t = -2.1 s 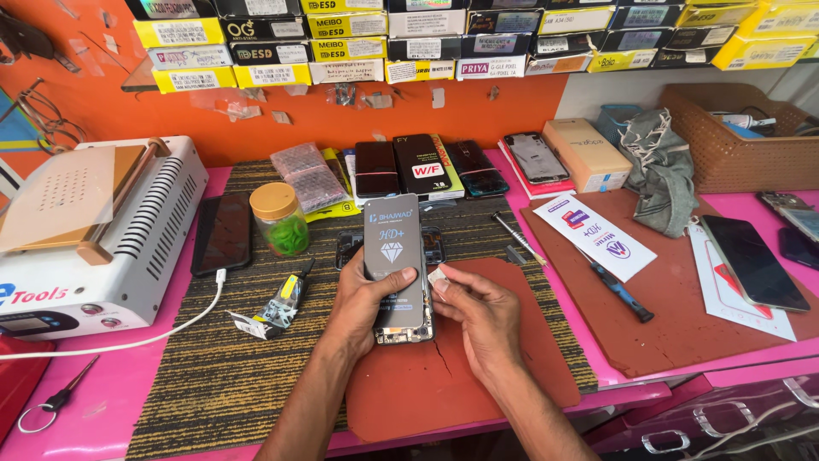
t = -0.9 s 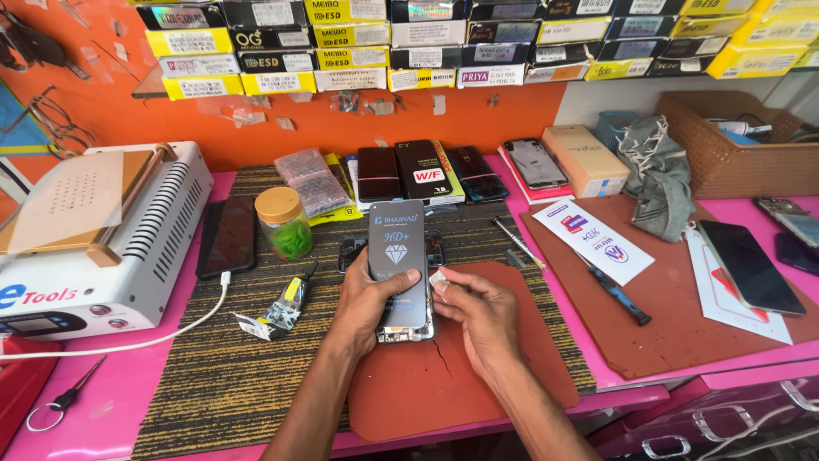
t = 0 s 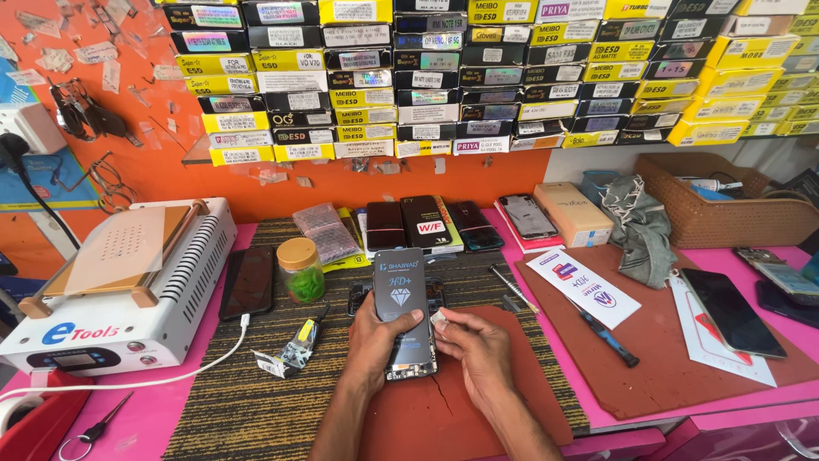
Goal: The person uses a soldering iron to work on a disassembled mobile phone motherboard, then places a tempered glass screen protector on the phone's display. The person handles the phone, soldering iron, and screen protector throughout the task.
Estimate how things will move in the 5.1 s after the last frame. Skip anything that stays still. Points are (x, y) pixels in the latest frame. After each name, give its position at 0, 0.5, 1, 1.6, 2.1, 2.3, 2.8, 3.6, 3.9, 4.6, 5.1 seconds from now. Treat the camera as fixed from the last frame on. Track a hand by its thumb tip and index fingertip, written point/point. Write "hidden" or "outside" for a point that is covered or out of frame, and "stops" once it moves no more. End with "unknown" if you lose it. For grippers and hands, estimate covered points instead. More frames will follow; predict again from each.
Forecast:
left hand: (420, 314)/(403, 290) (423, 316)/(402, 282) (421, 315)/(400, 278) (418, 318)/(401, 282) (365, 282)/(406, 284) (366, 282)/(407, 282) (367, 284)/(404, 284) (342, 276)/(408, 283) (341, 274)/(411, 280) (347, 274)/(415, 278) (349, 274)/(416, 279)

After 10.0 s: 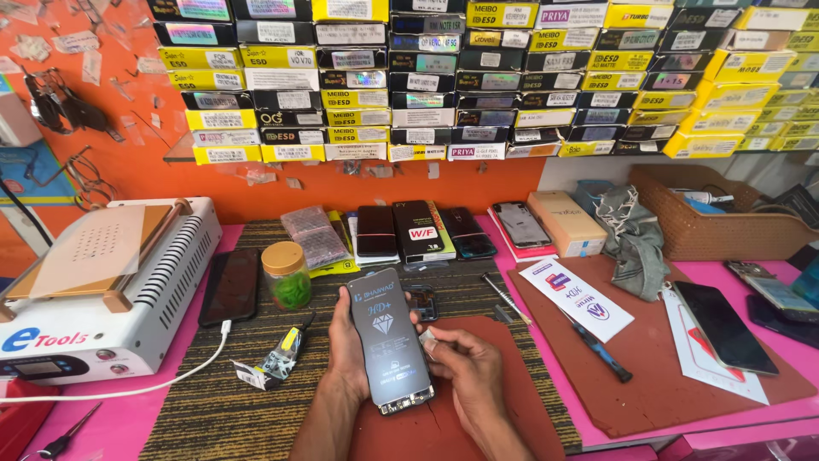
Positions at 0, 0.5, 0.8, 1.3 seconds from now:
small white wipe: (426, 339) (427, 337) (428, 336) (478, 335)
right hand: (432, 344)/(429, 331) (433, 342)/(429, 329) (433, 341)/(430, 330) (483, 335)/(476, 324)

